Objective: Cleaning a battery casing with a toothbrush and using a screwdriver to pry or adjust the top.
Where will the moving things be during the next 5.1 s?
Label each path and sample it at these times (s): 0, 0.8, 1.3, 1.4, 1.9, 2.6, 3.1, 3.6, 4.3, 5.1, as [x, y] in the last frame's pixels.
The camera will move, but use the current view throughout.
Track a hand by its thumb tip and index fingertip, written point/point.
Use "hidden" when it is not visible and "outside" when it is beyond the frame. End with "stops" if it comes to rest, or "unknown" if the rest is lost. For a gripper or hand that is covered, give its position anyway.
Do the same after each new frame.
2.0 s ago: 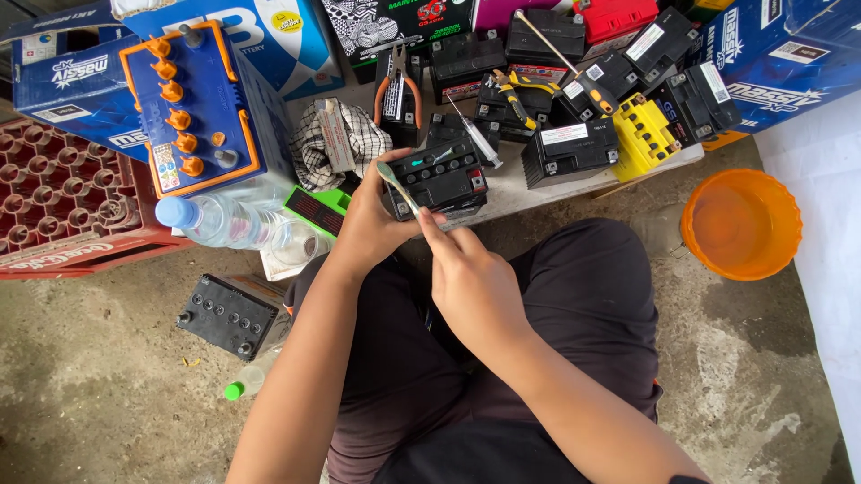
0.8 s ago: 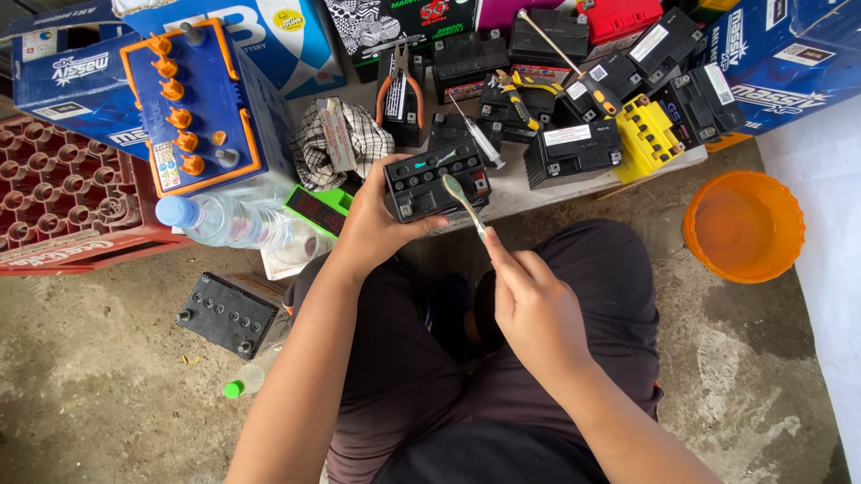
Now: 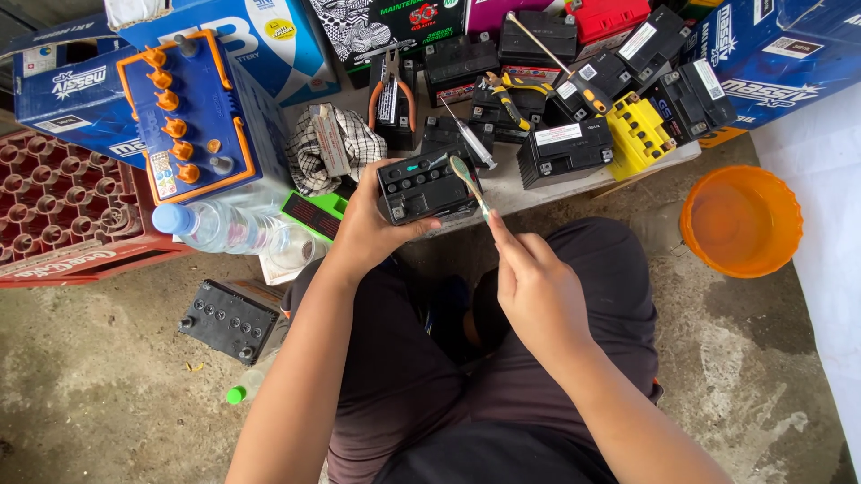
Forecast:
white and green toothbrush: [480, 200] [482, 195] [474, 167] [476, 171] [484, 182] [494, 196] [491, 191] [484, 188] [493, 190] [491, 185]
right hand: [502, 249]/[489, 210] [503, 244]/[490, 206] [494, 213]/[482, 177] [496, 221]/[484, 186] [504, 231]/[493, 197] [513, 241]/[501, 207] [509, 238]/[497, 203] [502, 233]/[490, 198] [510, 233]/[499, 200] [506, 227]/[497, 193]

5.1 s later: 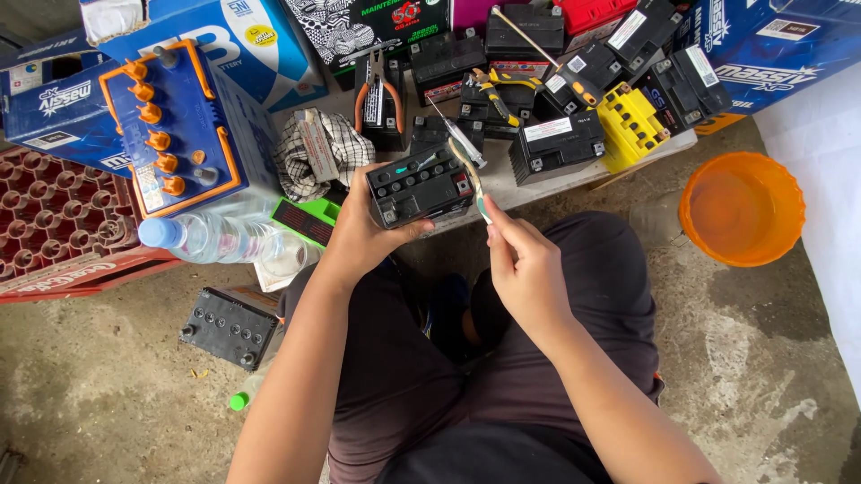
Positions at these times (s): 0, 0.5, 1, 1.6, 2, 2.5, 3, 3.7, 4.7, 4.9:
white and green toothbrush: [478, 187] [490, 213] [472, 190] [464, 191] [431, 208] [449, 216] [454, 210] [446, 205] [446, 200] [443, 196]
right hand: [495, 228]/[484, 194] [505, 257]/[494, 221] [493, 236]/[480, 200] [482, 239]/[470, 204] [456, 253]/[439, 218] [479, 263]/[460, 228] [491, 261]/[467, 224] [478, 257]/[456, 218] [475, 236]/[452, 206] [478, 233]/[453, 204]

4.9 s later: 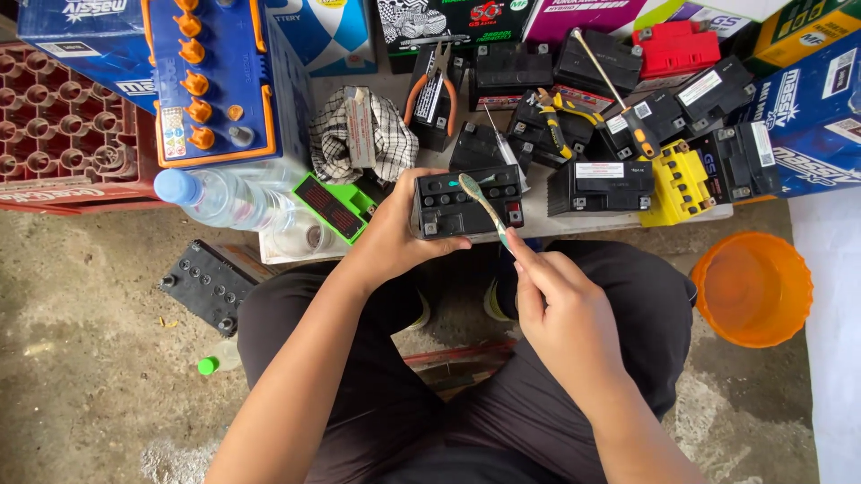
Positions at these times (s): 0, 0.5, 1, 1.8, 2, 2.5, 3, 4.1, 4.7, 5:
white and green toothbrush: [495, 218] [459, 222] [457, 230] [450, 227] [451, 228] [450, 220] [445, 218] [512, 216] [491, 226] [517, 222]
right hand: [523, 266]/[505, 229] [485, 271]/[468, 233] [478, 276]/[463, 243] [473, 276]/[458, 240] [476, 277]/[460, 240] [470, 276]/[458, 237] [465, 272]/[450, 233] [541, 273]/[527, 230] [512, 287]/[501, 243] [546, 278]/[532, 237]

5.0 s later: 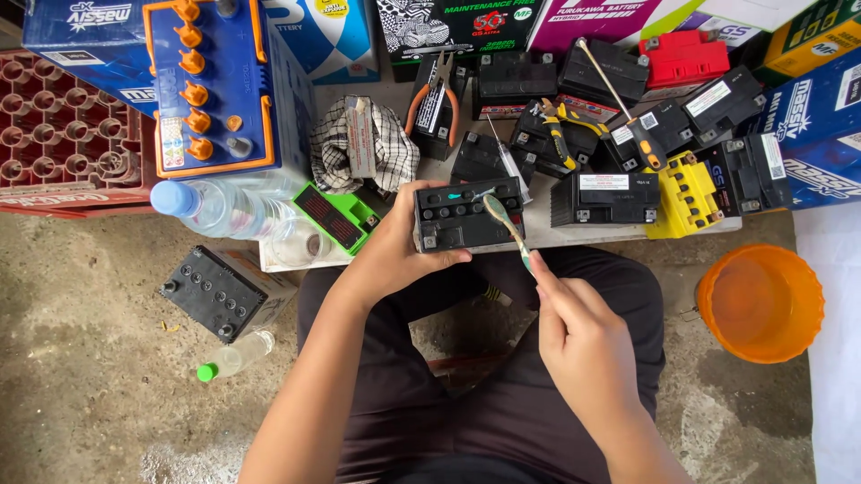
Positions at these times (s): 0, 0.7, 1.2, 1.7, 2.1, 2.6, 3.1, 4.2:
white and green toothbrush: [518, 238] [503, 237] [492, 237] [492, 234] [512, 240] [532, 254] [529, 246] [518, 251]
right hand: [547, 297]/[533, 255] [526, 299]/[515, 257] [520, 302]/[505, 257] [522, 301]/[506, 255] [536, 308]/[525, 260] [553, 318]/[545, 276] [549, 308]/[541, 267] [543, 313]/[533, 271]

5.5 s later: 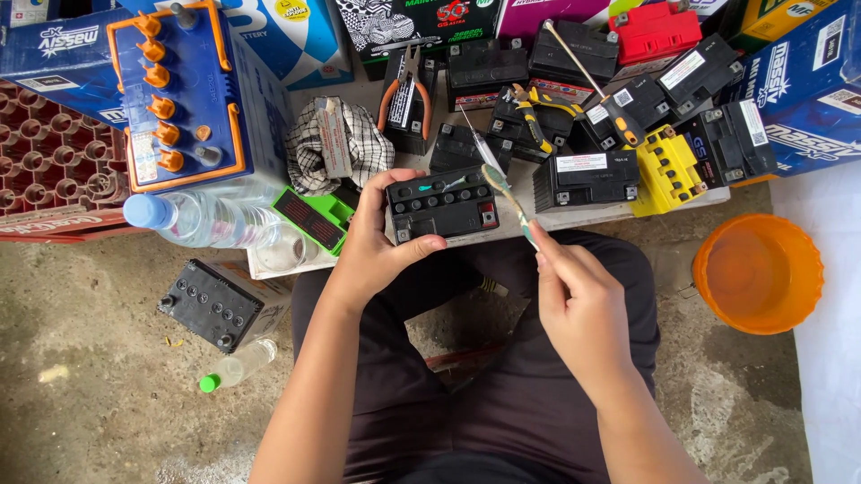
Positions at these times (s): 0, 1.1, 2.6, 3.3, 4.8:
white and green toothbrush: [521, 214] [595, 155] stops
black and orange screwdriver: [593, 83] [593, 83] [583, 91] [652, 101] [523, 211]
left hand: [448, 250]/[410, 175] [447, 243]/[405, 172] [452, 244]/[399, 155] [458, 229]/[392, 145] [359, 162]/[333, 137]
right hand: [543, 254]/[529, 217] [598, 184]/[607, 160] [603, 139]/[617, 119] [741, 160]/[776, 127] [609, 220]/[621, 191]

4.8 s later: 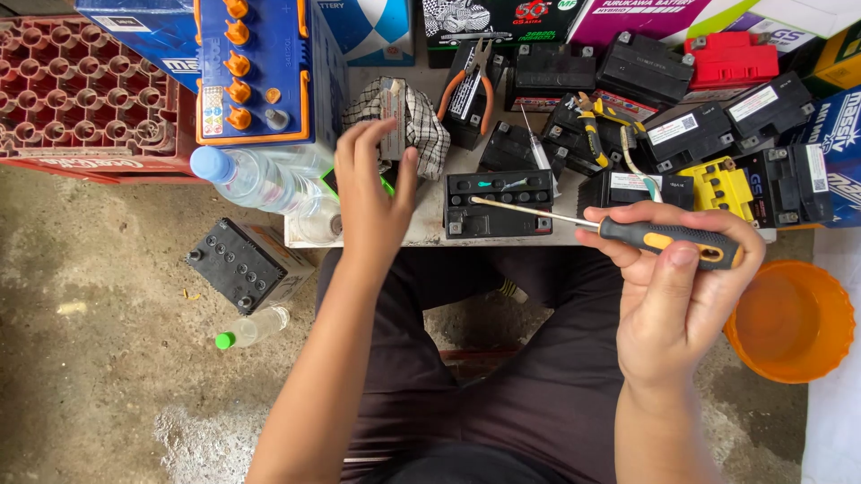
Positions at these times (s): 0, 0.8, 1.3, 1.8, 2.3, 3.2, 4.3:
black and white checkered cloth: [401, 124] [396, 99] [385, 100] stops
flat clear plastic packet with label: [391, 116] [372, 50] [389, 88] [404, 154] [408, 145] stops
left hand: [415, 150]/[393, 122] [374, 97]/[376, 80] [386, 131]/[389, 116] [424, 188]/[413, 172] [423, 176]/[409, 159] [444, 204]/[446, 174] [456, 202]/[453, 175]
right hand: [682, 245]/[696, 218] [674, 264]/[692, 237] [674, 268]/[688, 242] [677, 271]/[692, 244] [674, 272]/[689, 243] [620, 250]/[664, 230] [659, 228]/[673, 216]

